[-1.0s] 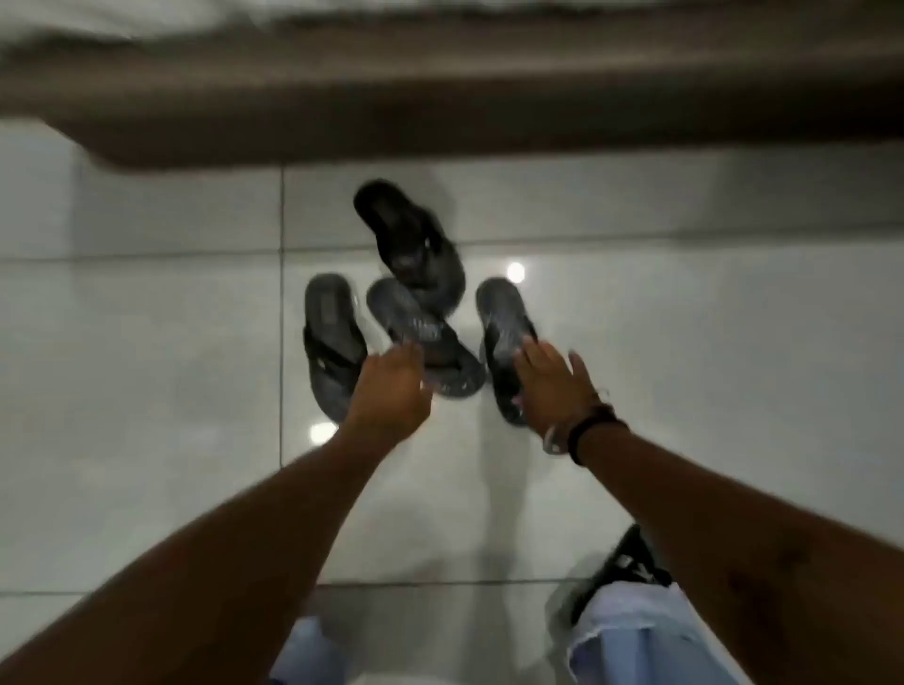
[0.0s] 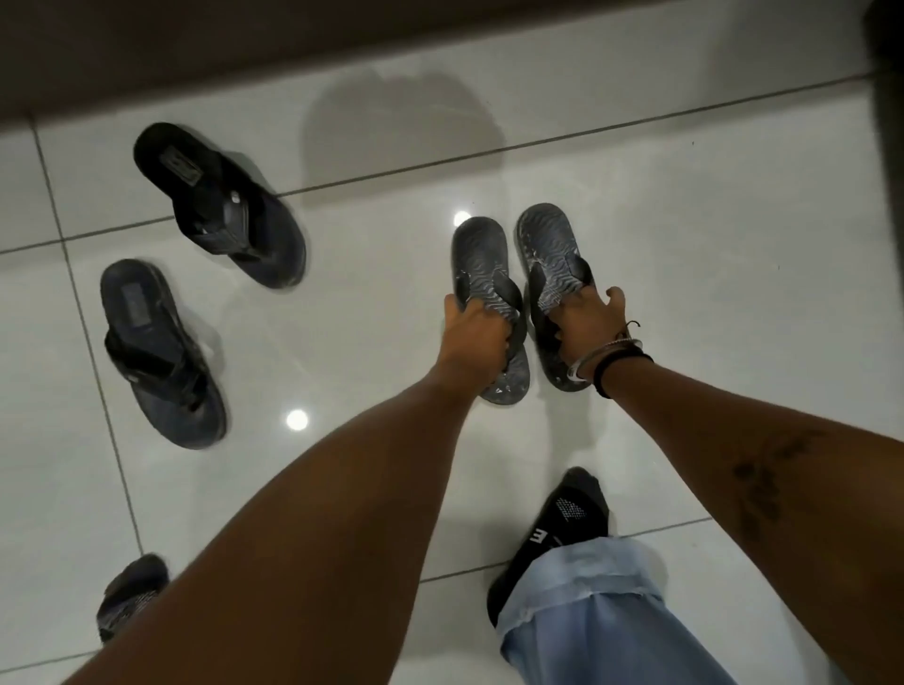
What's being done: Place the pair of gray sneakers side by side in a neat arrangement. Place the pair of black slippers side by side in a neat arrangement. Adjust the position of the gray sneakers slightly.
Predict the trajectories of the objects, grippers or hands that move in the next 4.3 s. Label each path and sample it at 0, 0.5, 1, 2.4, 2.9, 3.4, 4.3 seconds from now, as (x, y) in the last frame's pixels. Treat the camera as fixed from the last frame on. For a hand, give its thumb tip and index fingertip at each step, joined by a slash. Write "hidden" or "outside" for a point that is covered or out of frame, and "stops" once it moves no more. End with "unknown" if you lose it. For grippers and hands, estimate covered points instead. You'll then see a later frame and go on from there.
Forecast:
gray patterned flip-flop: (489, 309) (487, 334) stops
gray patterned flip-flop: (557, 294) (560, 294) (560, 294) (560, 294) (560, 294) (560, 294) (579, 226)
black flip-flop slipper: (161, 354) (161, 354) (154, 347) (103, 370) (51, 338) stops
black flip-flop slipper: (222, 208) (222, 208) (219, 218) (130, 319) stops
left hand: (505, 336)/(508, 334) (275, 311)/(263, 293) (167, 381)/(172, 369) (119, 364)/(117, 364) (71, 335)/(62, 331) (260, 312)/(228, 274) (378, 342)/(331, 294)
right hand: (566, 336)/(556, 317) (380, 313)/(364, 274) (216, 272)/(220, 255) (324, 382)/(377, 302) (336, 383)/(380, 301) (449, 272)/(484, 254) (543, 245)/(544, 250)

